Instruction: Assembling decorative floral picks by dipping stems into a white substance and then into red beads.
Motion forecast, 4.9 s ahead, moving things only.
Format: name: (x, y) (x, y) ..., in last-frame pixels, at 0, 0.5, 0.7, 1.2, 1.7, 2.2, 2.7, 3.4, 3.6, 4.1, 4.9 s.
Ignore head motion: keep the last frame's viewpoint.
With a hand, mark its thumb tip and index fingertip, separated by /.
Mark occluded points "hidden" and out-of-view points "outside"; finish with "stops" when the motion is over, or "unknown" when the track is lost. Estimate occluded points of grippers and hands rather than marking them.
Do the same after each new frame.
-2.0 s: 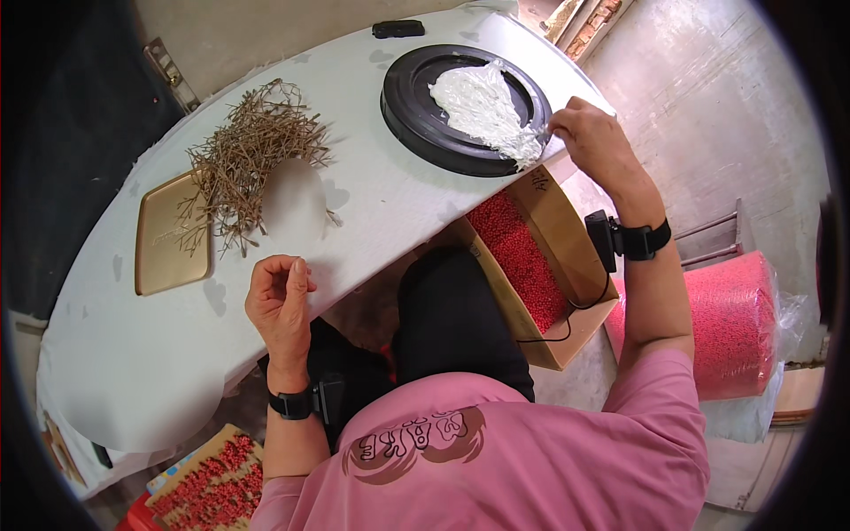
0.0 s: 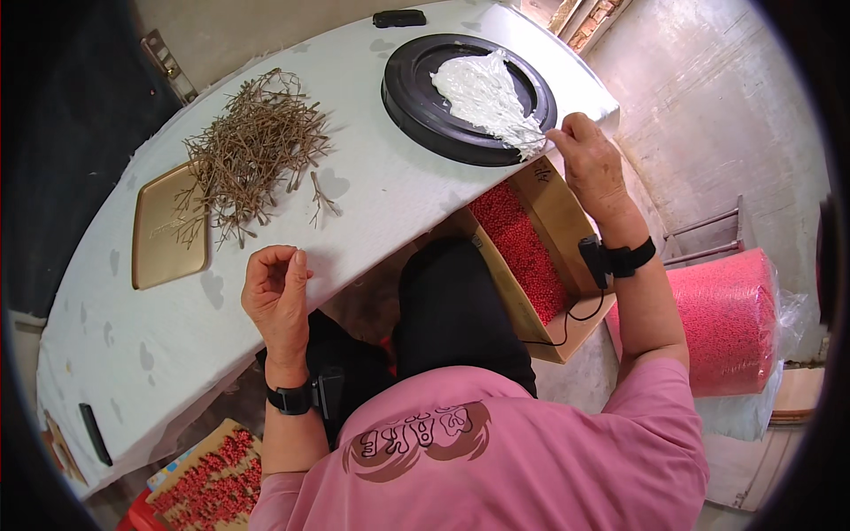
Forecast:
small branched floral stem: (529, 141) (503, 119) (498, 136) (530, 138) (499, 121) (505, 142) (525, 119) (495, 139) (498, 139) (545, 126) (529, 191)
right hand: (566, 142)/(554, 132) (539, 126)/(527, 112) (534, 139)/(520, 130) (567, 140)/(555, 129) (525, 122)/(519, 115) (527, 139)/(524, 139) (547, 130)/(544, 121) (516, 145)/(514, 141) (519, 141)/(516, 137) (572, 150)/(566, 140) (548, 222)/(543, 216)

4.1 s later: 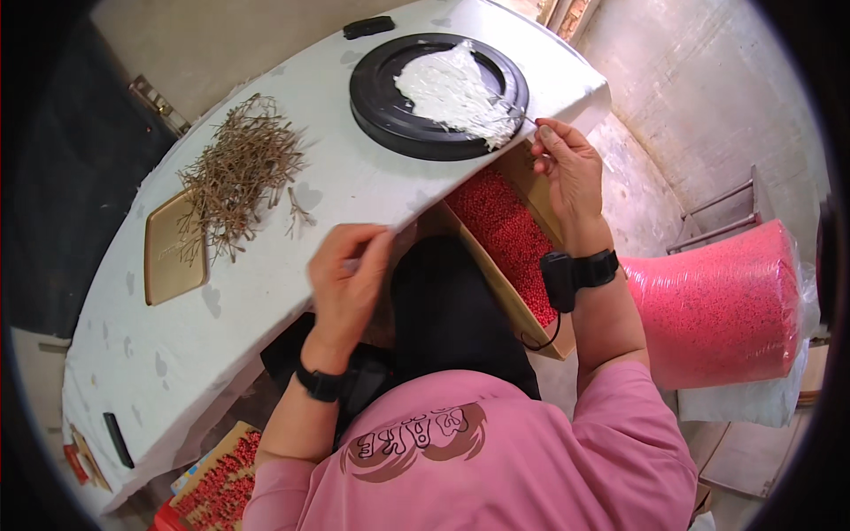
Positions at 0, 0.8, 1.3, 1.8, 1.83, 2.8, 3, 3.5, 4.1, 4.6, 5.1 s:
small branched floral stem: (511, 110) (511, 180) (493, 231) (508, 231) (509, 231) (500, 240) (501, 237) (504, 230) stops
white plastic scoop cup: hidden hidden hidden hidden hidden (549, 225) (535, 217) (517, 288) (533, 211) (515, 291) (532, 212)
left hand: (382, 237)/(382, 233) (522, 201)/(522, 206) (488, 253)/(484, 252) (495, 250)/(491, 248) (496, 249)/(492, 248) (488, 245)/(486, 240) (485, 244)/(484, 237) stops
right hand: (543, 130)/(537, 121) (535, 209)/(530, 204) (518, 255)/(514, 251) (519, 301)/(520, 298) (521, 303)/(521, 298) (560, 219)/(556, 202) (536, 220)/(548, 195) (511, 272)/(511, 269) (535, 213)/(545, 186) (511, 282)/(512, 276) (537, 214)/(546, 190)

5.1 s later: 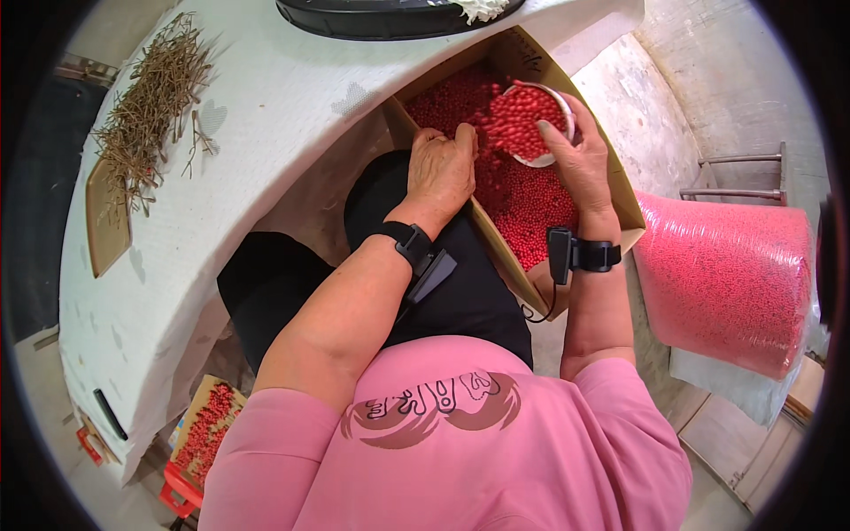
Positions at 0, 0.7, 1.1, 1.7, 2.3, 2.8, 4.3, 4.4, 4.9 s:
white plastic scoop cup: (538, 123) (513, 178) (547, 128) (504, 196) (536, 112) (507, 203) (505, 192) (519, 172) (554, 129)
right hand: (544, 127)/(557, 99) (528, 173)/(523, 166) (558, 130)/(572, 106) (511, 195)/(510, 185) (542, 118)/(564, 89) (506, 203)/(513, 186) (511, 188)/(512, 182) (532, 169)/(529, 162) (560, 130)/(578, 107)

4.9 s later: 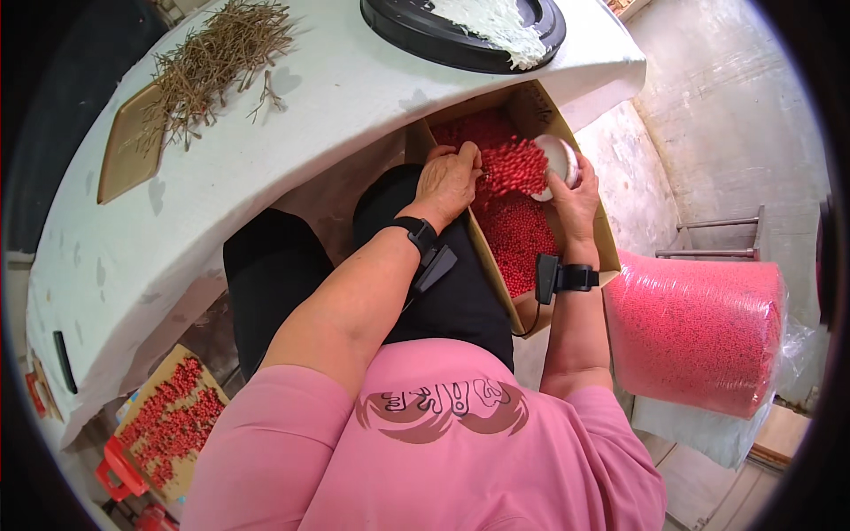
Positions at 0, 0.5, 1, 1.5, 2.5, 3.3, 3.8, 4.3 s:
small branched floral stem: (496, 162) (497, 164) (490, 161) (380, 212) (142, 365) (208, 458) (206, 452) (218, 454)
white plastic scoop cup: (551, 167) (528, 192) (499, 226) (558, 146) hidden hidden hidden hidden
left hand: (474, 167)/(472, 160) (478, 159)/(477, 151) (476, 166)/(476, 160) (488, 160)/(484, 151) (158, 402)/(153, 390) (220, 470)/(219, 471) (217, 460)/(217, 462) (218, 466)/(213, 466)
right hand: (556, 168)/(575, 151) (524, 196)/(547, 178) (497, 231)/(499, 211) (561, 153)/(579, 137) (526, 177)/(523, 178) (517, 187)/(523, 171) (521, 186)/(525, 168) (491, 224)/(493, 206)

